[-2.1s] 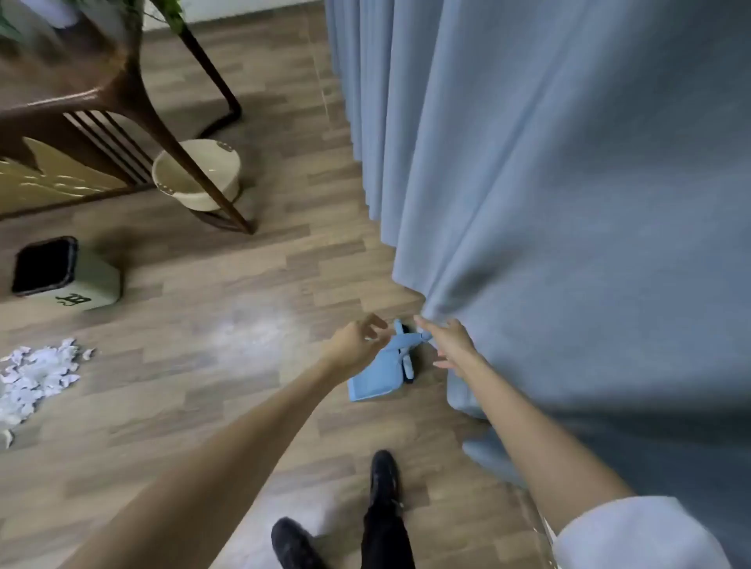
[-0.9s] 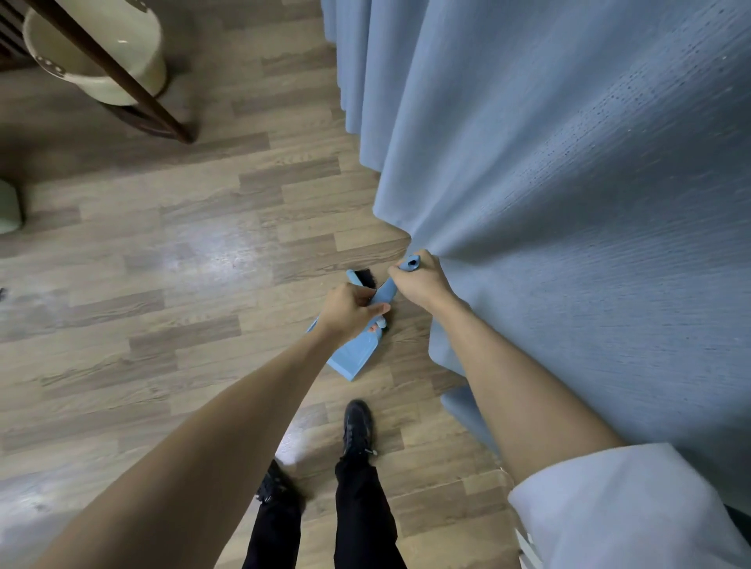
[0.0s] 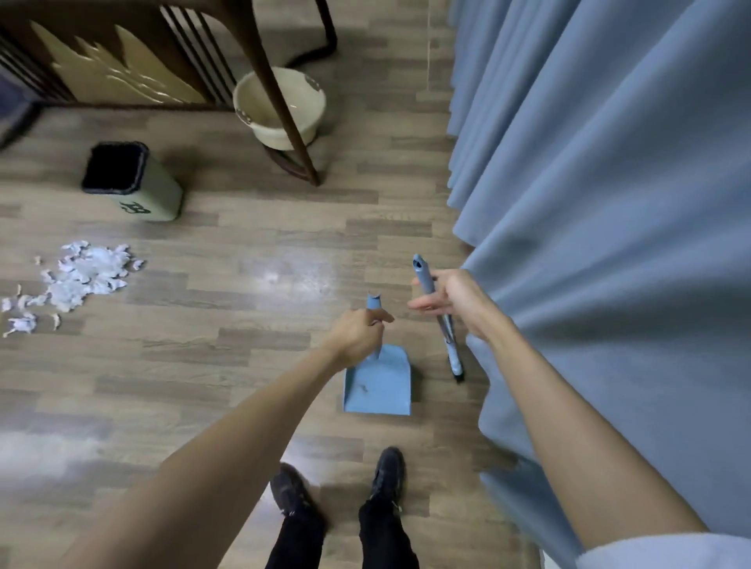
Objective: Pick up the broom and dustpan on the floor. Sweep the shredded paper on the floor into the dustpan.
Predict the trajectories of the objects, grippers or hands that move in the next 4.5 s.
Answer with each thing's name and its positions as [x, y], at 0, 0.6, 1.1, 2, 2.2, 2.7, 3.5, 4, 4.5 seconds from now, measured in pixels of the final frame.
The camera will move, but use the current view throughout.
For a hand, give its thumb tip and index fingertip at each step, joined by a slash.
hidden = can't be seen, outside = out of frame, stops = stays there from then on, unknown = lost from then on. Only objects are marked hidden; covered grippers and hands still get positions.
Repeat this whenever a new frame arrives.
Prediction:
blue broom with metal shaft: [446, 328] [116, 328] outside outside outside outside outside outside outside
blue long-handled dustpan: [378, 378] [153, 378] outside outside outside outside outside outside outside
pile of white shredded paper: [84, 275] [84, 275] [84, 275] [84, 275] [84, 275] [84, 275] [83, 283] [86, 294] [87, 281]
left hand: [372, 326]/[390, 322] [71, 360]/[86, 346] outside outside outside outside outside outside outside
right hand: [424, 303]/[420, 293] [188, 275]/[179, 293] outside outside outside outside outside outside outside

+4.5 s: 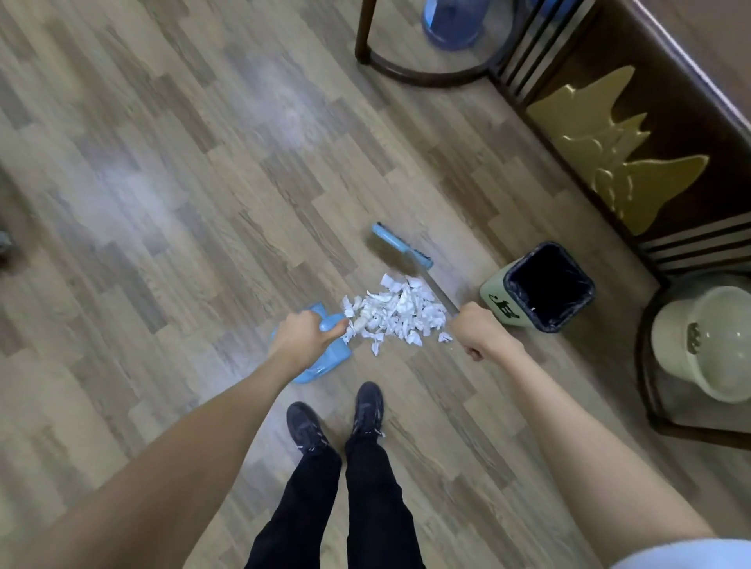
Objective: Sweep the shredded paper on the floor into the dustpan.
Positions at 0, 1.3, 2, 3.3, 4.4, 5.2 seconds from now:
blue broom with metal shaft: [427, 277] [356, 407] [403, 393] [390, 464] [316, 454] [456, 451]
blue long-handled dustpan: [324, 353] [306, 405] [323, 405] [301, 481] [270, 457] [410, 406]
pile of white shredded paper: [398, 312] [360, 358] [355, 362] [325, 395] [315, 379] [383, 290]
left hand: [344, 323]/[308, 336] [309, 365]/[276, 397] [330, 366]/[295, 395] [293, 440]/[262, 479] [252, 406]/[232, 454] [404, 313]/[359, 374]
right hand: [464, 330]/[458, 333] [396, 471]/[391, 480] [418, 441]/[419, 446] [397, 514]/[389, 525] [356, 492]/[350, 507] [518, 510]/[508, 522]

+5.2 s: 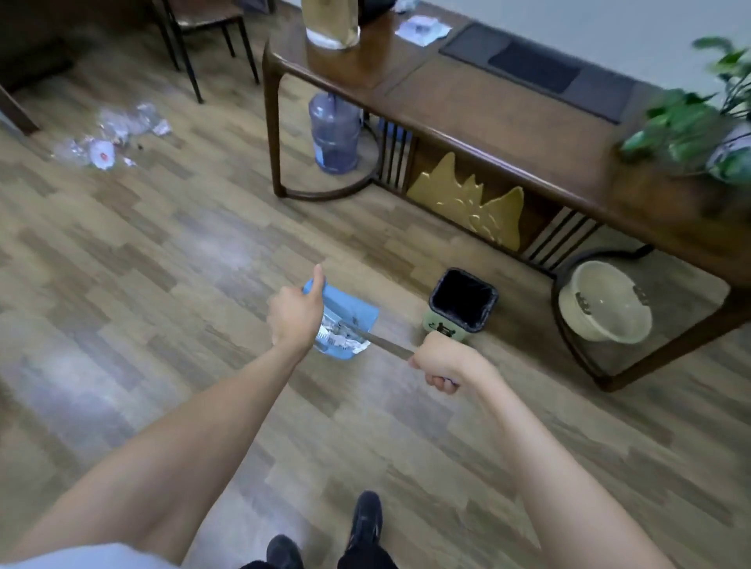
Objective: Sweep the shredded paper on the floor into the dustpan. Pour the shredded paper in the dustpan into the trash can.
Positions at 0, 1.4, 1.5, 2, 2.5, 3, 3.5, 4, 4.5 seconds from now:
blue broom with metal shaft: [378, 341] [600, 248] [601, 246] [604, 246] [616, 225] [589, 219] stops
blue long-handled dustpan: [341, 321] [539, 200] [540, 204] [530, 206] [531, 213] [530, 216] [523, 211] stops
pile of white shredded paper: [340, 334] [558, 188] [559, 193] [549, 199] [547, 209] [547, 213] [540, 219] stops
left hand: [319, 266]/[307, 312] [549, 248]/[521, 242] [547, 257]/[521, 251] [531, 275]/[512, 268] [525, 287]/[505, 278] [519, 292]/[502, 282] [514, 291]/[498, 283] stops
right hand: [425, 363]/[420, 370] [630, 294]/[633, 296] [632, 295]/[635, 296] [638, 287]/[639, 289] [638, 266]/[634, 275] [599, 262]/[593, 270] stops

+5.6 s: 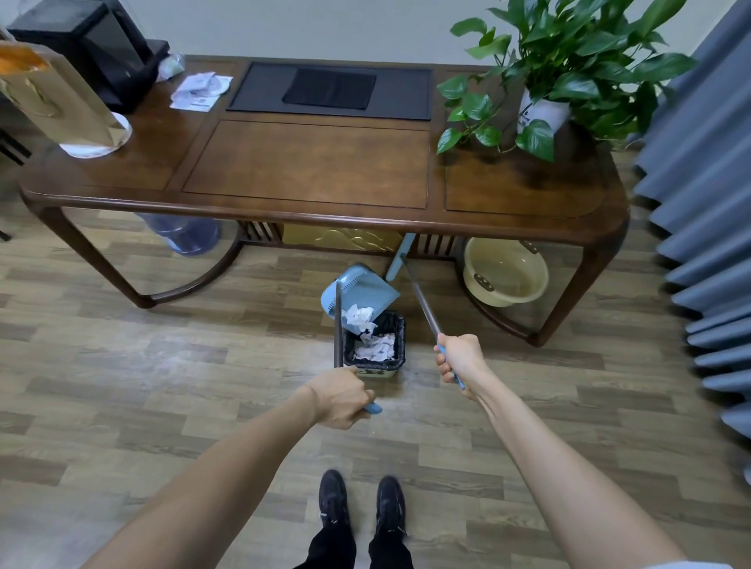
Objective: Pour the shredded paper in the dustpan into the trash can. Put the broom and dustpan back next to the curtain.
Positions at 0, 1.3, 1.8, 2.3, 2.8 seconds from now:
blue broom with metal shaft: [424, 303] [446, 331] [419, 338] [419, 341] [425, 349]
blue long-handled dustpan: [356, 299] [331, 339] [364, 394] [379, 386] [367, 383]
pile of white shredded paper: [371, 340] [380, 353] [380, 353] hidden hidden
left hand: [371, 405]/[359, 394] [338, 252]/[351, 263] [410, 274]/[381, 266] [441, 294]/[408, 270] [452, 281]/[426, 268]
right hand: [443, 338]/[440, 347] [452, 277]/[441, 276] [410, 262]/[430, 263] [407, 259]/[429, 265] [434, 245]/[453, 266]

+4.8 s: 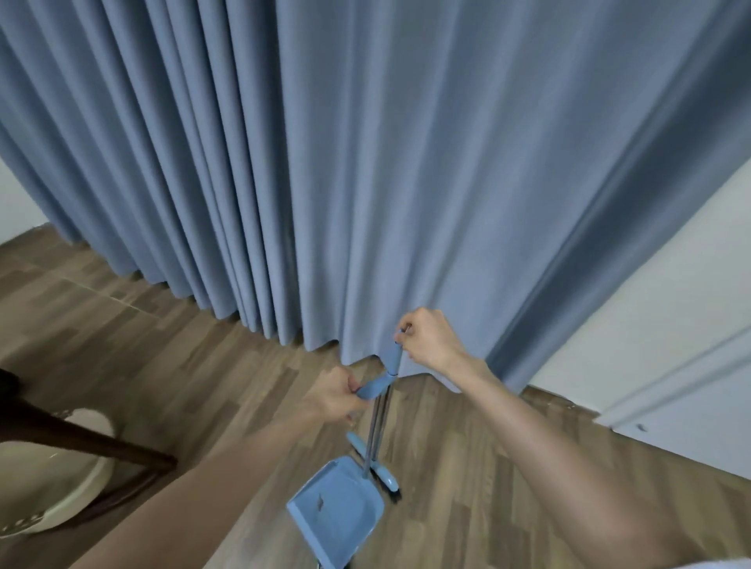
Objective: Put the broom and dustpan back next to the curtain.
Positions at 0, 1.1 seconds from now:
blue broom with metal shaft: [381, 420] [428, 297]
blue long-handled dustpan: [338, 507] [418, 340]
left hand: [364, 407]/[353, 415] [408, 336]/[408, 329]
right hand: [404, 335]/[405, 347] [433, 290]/[442, 284]

